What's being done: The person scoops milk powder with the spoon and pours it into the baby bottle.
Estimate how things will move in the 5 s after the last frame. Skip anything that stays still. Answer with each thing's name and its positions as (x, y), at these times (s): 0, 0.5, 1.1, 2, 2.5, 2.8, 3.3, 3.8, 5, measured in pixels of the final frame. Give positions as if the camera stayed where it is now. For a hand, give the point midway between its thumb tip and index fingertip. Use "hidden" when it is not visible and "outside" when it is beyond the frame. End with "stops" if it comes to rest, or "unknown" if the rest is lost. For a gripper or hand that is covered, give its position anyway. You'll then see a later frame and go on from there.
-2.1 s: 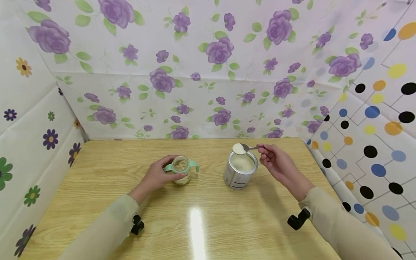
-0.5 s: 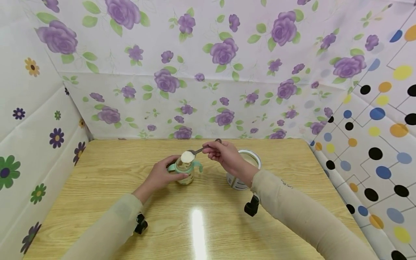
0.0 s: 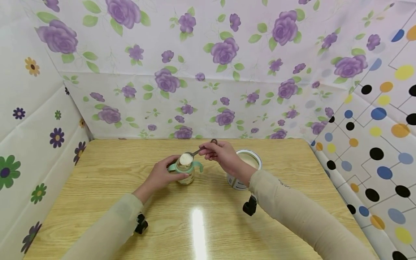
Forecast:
brown measuring spoon: (196, 152) (194, 155) (193, 157) (192, 161) (191, 160) (193, 155) (195, 153) (197, 153) (258, 146)
right hand: (200, 145) (196, 148) (193, 152) (193, 157) (192, 155) (193, 150) (198, 146) (200, 146) (262, 141)

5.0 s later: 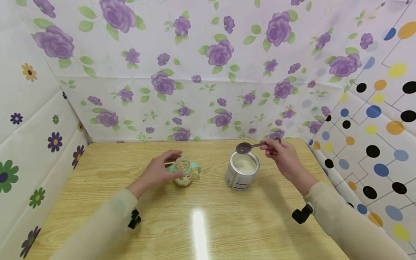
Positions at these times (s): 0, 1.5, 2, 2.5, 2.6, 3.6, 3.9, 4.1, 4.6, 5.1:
brown measuring spoon: (255, 146) (255, 160) (257, 155) (254, 157) (254, 157) (254, 168) (254, 167) (256, 164) (257, 160) (257, 160)
left hand: (183, 162) (234, 163) (238, 166) stops
right hand: (259, 141) (258, 155) (259, 150) (254, 154) (254, 155) (255, 163) (256, 162) (258, 160) (261, 158) (261, 157)

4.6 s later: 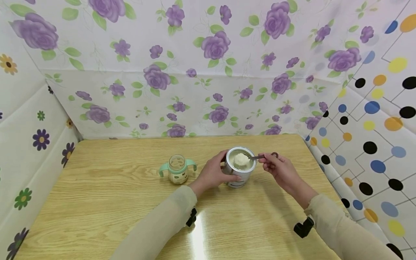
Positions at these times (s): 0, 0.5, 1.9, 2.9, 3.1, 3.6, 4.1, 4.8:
left hand: (235, 163) (235, 163) (235, 163) (233, 162) (231, 160) (209, 154) (186, 155) (178, 162)

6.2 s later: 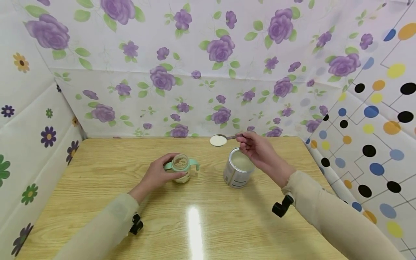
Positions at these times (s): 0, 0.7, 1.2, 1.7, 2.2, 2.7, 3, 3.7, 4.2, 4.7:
brown measuring spoon: (231, 138) (199, 145) (195, 149) (192, 151) (189, 155) (187, 161) (187, 162) (190, 154) (209, 143) (248, 145)
right hand: (237, 134) (205, 139) (200, 143) (196, 145) (190, 150) (187, 158) (187, 158) (192, 149) (214, 137) (252, 140)

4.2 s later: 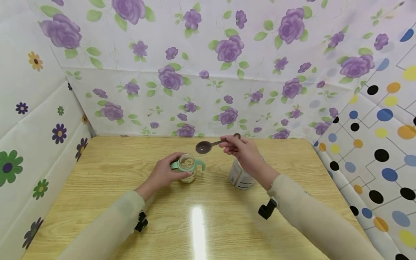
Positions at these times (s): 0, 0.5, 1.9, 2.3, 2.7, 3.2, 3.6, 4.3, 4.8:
brown measuring spoon: (216, 143) (255, 146) (260, 160) (262, 160) (261, 159) (256, 154) (253, 157) (257, 157) (256, 165)
left hand: (187, 163) (188, 163) (223, 155) (234, 162) (236, 165) (239, 166) (240, 166) stops
right hand: (221, 137) (259, 141) (263, 155) (263, 157) (261, 156) (255, 152) (253, 154) (257, 155) (256, 160)

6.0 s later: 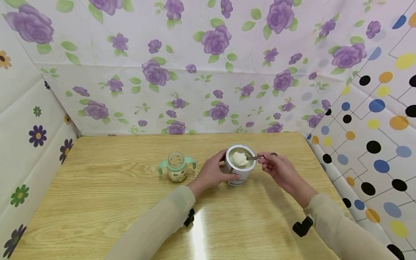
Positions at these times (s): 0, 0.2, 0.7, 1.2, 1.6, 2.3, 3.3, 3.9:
brown measuring spoon: (252, 157) (253, 156) (253, 157) (254, 158) (253, 158) (254, 155) (234, 141) (203, 138)
right hand: (258, 153) (258, 153) (258, 153) (259, 153) (258, 153) (260, 151) (242, 136) (212, 133)

